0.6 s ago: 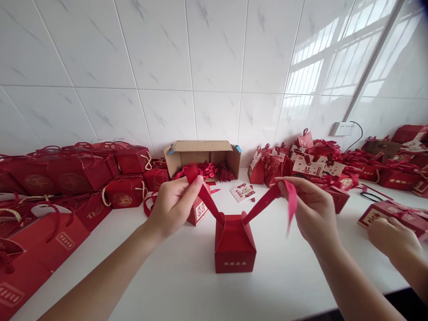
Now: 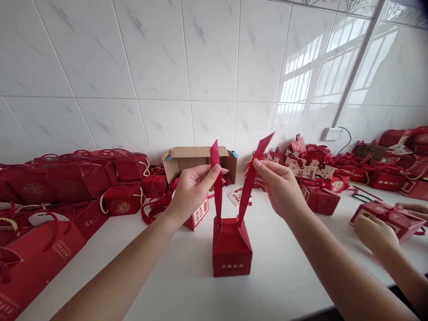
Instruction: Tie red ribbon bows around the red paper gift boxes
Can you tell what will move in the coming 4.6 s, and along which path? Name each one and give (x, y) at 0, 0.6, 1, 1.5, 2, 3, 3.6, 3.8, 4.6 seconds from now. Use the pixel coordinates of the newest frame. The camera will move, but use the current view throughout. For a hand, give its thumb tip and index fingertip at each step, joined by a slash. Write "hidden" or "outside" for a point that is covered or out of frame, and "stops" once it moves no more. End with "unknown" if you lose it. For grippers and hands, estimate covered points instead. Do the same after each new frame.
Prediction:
red satin ribbon: (246, 189) (246, 189) (245, 189) (242, 193) (240, 183) (229, 228) (229, 233) (229, 232) (247, 231)
left hand: (221, 165)/(227, 169) (218, 162)/(224, 165) (219, 162)/(225, 166) (230, 168)/(232, 174) (237, 182)/(225, 170) (166, 218)/(165, 205) (220, 235)/(210, 230) (221, 232)/(212, 240) (220, 232)/(212, 219)
right hand: (254, 163)/(250, 167) (251, 166)/(245, 172) (251, 170)/(245, 173) (243, 168)/(240, 175) (239, 176)/(237, 186) (279, 223)/(281, 234) (235, 221)/(244, 227) (238, 221)/(251, 235) (259, 225)/(256, 239)

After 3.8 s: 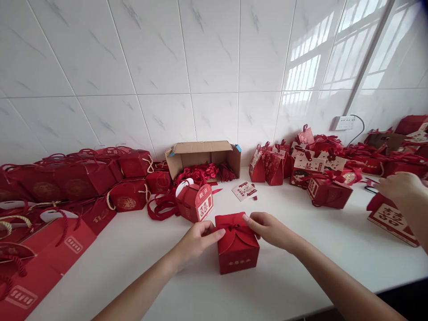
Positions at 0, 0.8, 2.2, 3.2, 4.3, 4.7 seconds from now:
square red paper gift box: (237, 244) (236, 248) (233, 251) (229, 252) (228, 262) (227, 266)
red satin ribbon: (234, 227) (252, 226) (227, 224) (230, 219) (228, 226) (231, 240)
left hand: (226, 228)/(217, 236) (224, 227)/(216, 214) (220, 222)/(211, 238) (228, 220)/(229, 225) (227, 232)/(228, 231) (224, 232)/(228, 234)
right hand: (242, 216)/(256, 230) (265, 220)/(262, 234) (232, 223)/(229, 230) (231, 221)/(235, 221) (228, 228)/(225, 237) (240, 233)/(230, 224)

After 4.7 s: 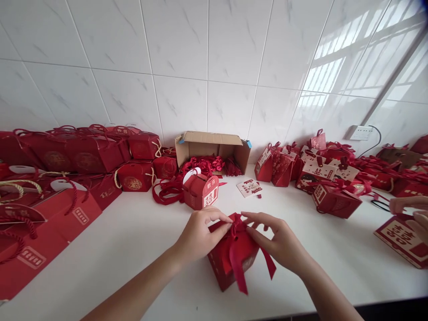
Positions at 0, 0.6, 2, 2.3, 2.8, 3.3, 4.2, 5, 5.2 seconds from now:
red satin ribbon: (238, 232) (234, 233) (233, 240) (232, 239) (231, 237) (233, 235) (238, 241) stops
left hand: (232, 223)/(236, 226) (228, 226)/(233, 228) (227, 231)/(214, 229) (233, 231)/(218, 233) (233, 223)/(223, 229) (239, 221)/(223, 230) (241, 239)/(233, 237) (242, 242)/(224, 240) (241, 245)/(230, 242)
right hand: (249, 226)/(239, 216) (239, 221)/(236, 217) (247, 239)/(227, 250) (251, 233)/(228, 241) (251, 230)/(228, 234) (246, 228)/(251, 225) (252, 227)/(267, 230) (253, 223)/(273, 228) (253, 222)/(268, 226)

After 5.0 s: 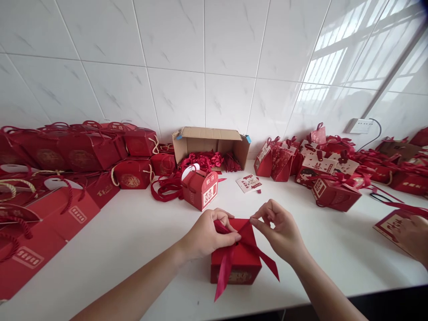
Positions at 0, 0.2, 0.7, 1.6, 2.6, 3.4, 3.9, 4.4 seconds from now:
square red paper gift box: (235, 255) (235, 256) (234, 256) (234, 257) (236, 257) (236, 264) (238, 265) (245, 259)
red satin ribbon: (237, 240) (238, 239) (238, 238) (239, 237) (239, 236) (242, 240) (242, 241) (246, 240)
left hand: (241, 238)/(223, 236) (241, 240)/(229, 238) (241, 240)/(234, 236) (240, 239)/(234, 237) (245, 236)/(229, 235) (244, 245)/(223, 240) (244, 245)/(231, 246) (240, 232)/(233, 214)
right hand: (253, 219)/(273, 223) (253, 218)/(267, 221) (250, 222)/(255, 235) (247, 223)/(246, 233) (252, 224)/(242, 230) (254, 221)/(249, 229) (253, 218)/(243, 224) (266, 276)/(263, 210)

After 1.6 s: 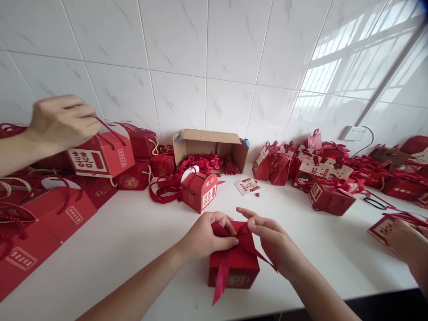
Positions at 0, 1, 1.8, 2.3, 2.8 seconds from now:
square red paper gift box: (234, 259) (236, 258) (236, 265) (237, 266) (244, 260)
left hand: (239, 241)/(234, 239) (244, 238)/(228, 237) (243, 247)/(222, 242) (243, 247)/(230, 247) (240, 233)/(233, 216)
right hand: (247, 225)/(246, 234) (252, 226)/(241, 232) (253, 223)/(249, 230) (252, 220)/(242, 226) (265, 278)/(262, 213)

